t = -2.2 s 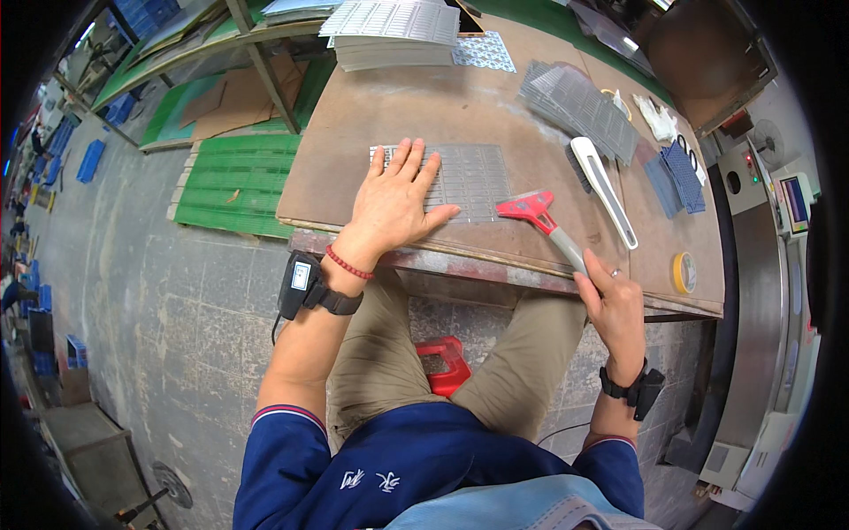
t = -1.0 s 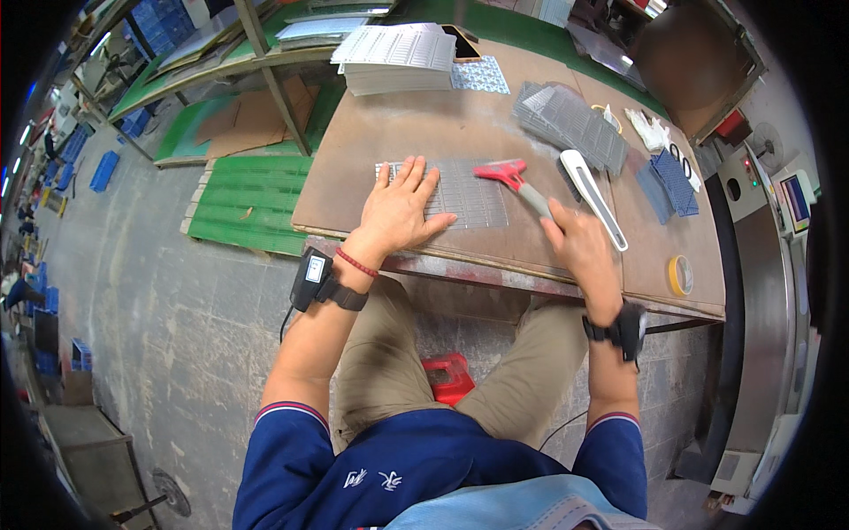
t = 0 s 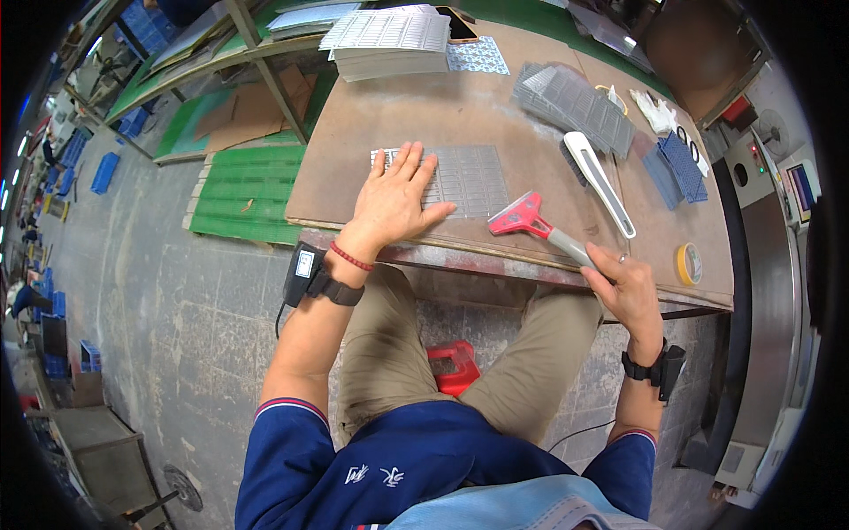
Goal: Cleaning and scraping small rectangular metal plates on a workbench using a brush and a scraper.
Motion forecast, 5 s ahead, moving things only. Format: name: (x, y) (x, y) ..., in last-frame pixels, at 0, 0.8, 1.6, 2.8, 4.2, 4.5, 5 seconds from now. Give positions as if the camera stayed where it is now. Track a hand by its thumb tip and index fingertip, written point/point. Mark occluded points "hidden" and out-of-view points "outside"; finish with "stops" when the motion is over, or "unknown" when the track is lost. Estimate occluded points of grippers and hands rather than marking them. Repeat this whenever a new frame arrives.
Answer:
red scraper with grey handle: (552, 235) (544, 225) (538, 221) (562, 211) (528, 237) (524, 227) (506, 193)
right hand: (588, 271)/(590, 246) (579, 260)/(582, 236) (567, 256)/(569, 234) (597, 246)/(601, 223) (577, 263)/(575, 236) (571, 252)/(568, 225) (563, 218)/(558, 194)

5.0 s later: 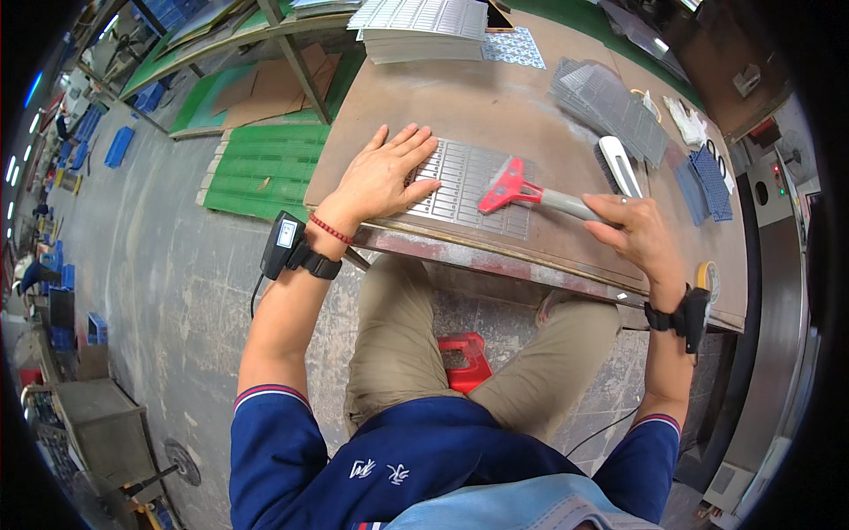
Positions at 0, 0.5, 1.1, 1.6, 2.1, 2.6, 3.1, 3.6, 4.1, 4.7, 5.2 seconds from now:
red scraper with grey handle: (543, 196) (566, 197) (560, 188) (558, 187) (564, 190) (541, 232) (530, 210) (527, 189) (538, 185) (585, 256) (534, 219)
right hand: (598, 230)/(595, 204) (612, 225)/(609, 197) (609, 220)/(606, 194) (600, 219)/(599, 193) (600, 232)/(605, 204) (587, 267)/(588, 241) (581, 250)/(582, 225) (575, 219)/(573, 189) (584, 218)/(582, 192) (617, 294)/(624, 268) (586, 255)/(584, 226)

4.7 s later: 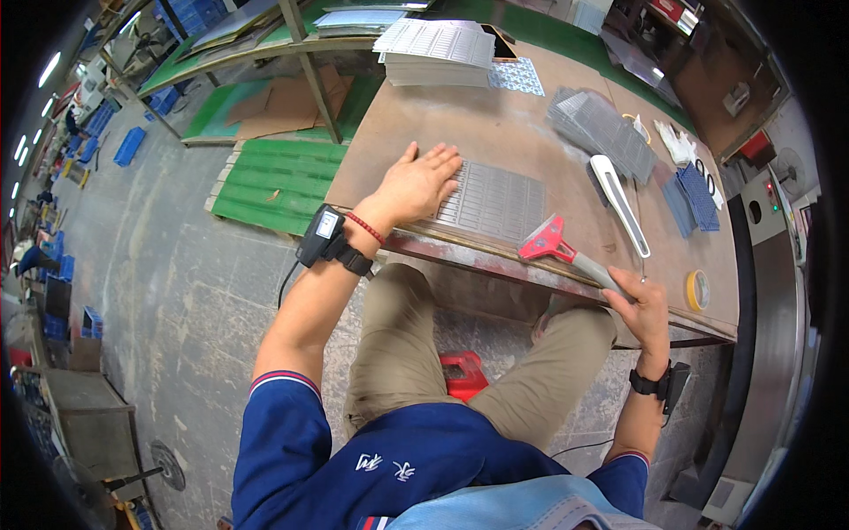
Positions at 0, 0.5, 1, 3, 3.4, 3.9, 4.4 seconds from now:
red scraper with grey handle: (576, 258) (530, 225) (541, 232) (522, 187) (575, 255) (520, 201) (546, 235)
right hand: (607, 291)/(612, 267) (577, 255)/(574, 230) (581, 255)/(578, 230) (566, 213)/(565, 187) (612, 284)/(614, 261) (567, 230)/(565, 205) (588, 264)/(587, 239)

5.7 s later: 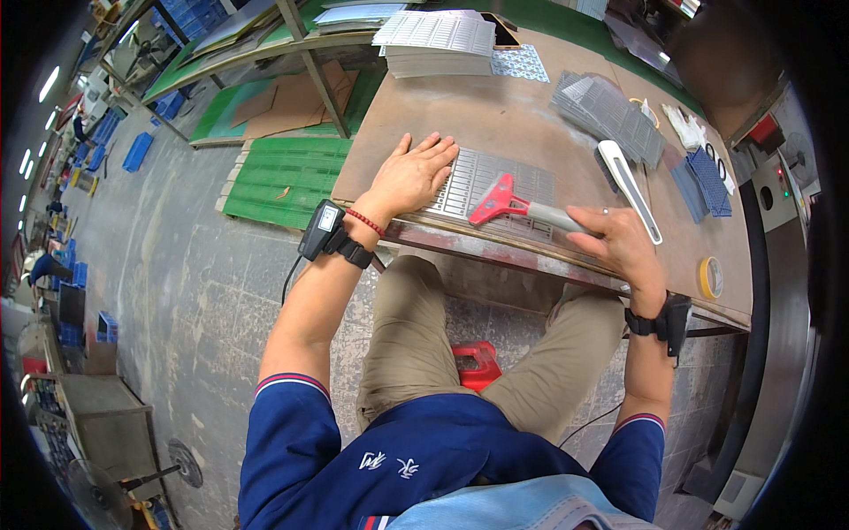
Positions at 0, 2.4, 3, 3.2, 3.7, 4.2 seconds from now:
red scraper with grey handle: (529, 209) (510, 204) (526, 203) (500, 169) (522, 225) (492, 212)
left hand: (445, 171)/(454, 148) (559, 268)/(566, 240) (557, 266)/(567, 236) (559, 262)/(567, 233) (559, 268)/(563, 234) (557, 272)/(562, 243)
right hand: (577, 239)/(577, 213) (556, 234)/(554, 208) (565, 236)/(566, 211) (541, 197)/(542, 175) (566, 256)/(563, 230) (548, 240)/(539, 208)

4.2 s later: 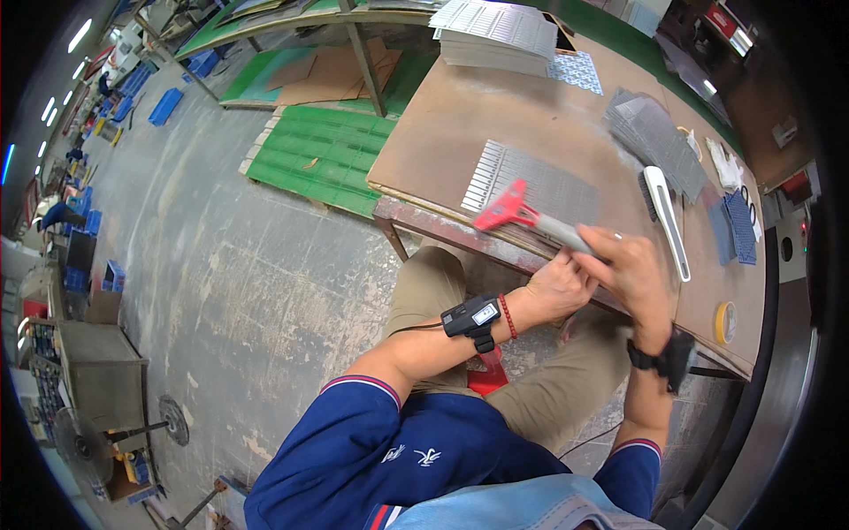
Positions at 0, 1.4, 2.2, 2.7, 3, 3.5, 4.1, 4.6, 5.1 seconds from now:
red scraper with grey handle: (539, 221) (527, 191) (523, 159) (563, 236) (524, 187) (516, 178) (536, 218) (567, 242) (539, 222)
right hand: (588, 260)/(586, 227) (570, 230)/(573, 203) (556, 194)/(560, 169) (600, 273)/(601, 244) (571, 223)/(573, 195) (561, 216)/(564, 191) (583, 254)/(581, 223) (610, 281)/(611, 251) (585, 259)/(583, 232)

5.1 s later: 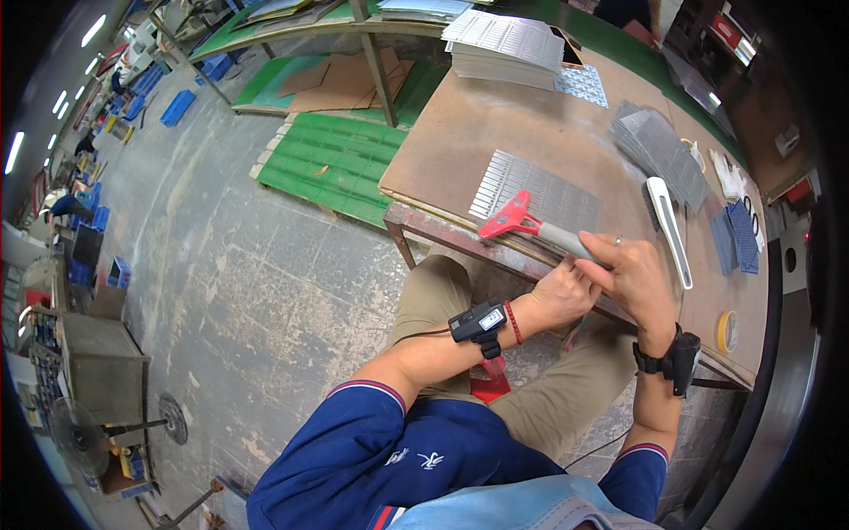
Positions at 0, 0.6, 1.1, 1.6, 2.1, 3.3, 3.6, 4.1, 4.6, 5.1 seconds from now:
red scraper with grey handle: (541, 229) (536, 214) (544, 218) (522, 175) (548, 199) (702, 225) (713, 286) stops
thin metal plate with grid pattern: (535, 203) (535, 203) (535, 203) (535, 203) (535, 203) (535, 203) (535, 203) (534, 213) (454, 76) (265, 156)
white long-handled brush: (670, 231) (670, 231) (670, 231) (670, 231) (670, 231) (670, 231) (670, 231) (670, 232) (671, 231) (623, 192)
left hand: (587, 299)/(593, 277) (588, 295)/(599, 271) (589, 299)/(594, 272) (593, 291)/(603, 263) (591, 288)/(598, 262) (534, 275)/(545, 215) (474, 249)/(477, 215) (478, 233)/(492, 221) (391, 106)/(388, 97) (237, 224)/(239, 215)
right hand: (586, 265)/(585, 239) (579, 254)/(581, 225) (585, 256)/(586, 231) (563, 206)/(567, 180) (583, 234)/(587, 212) (699, 270)/(714, 259) (708, 309)/(718, 309) (675, 272)/(690, 262) (673, 270)/(686, 262) (621, 239)/(629, 218)

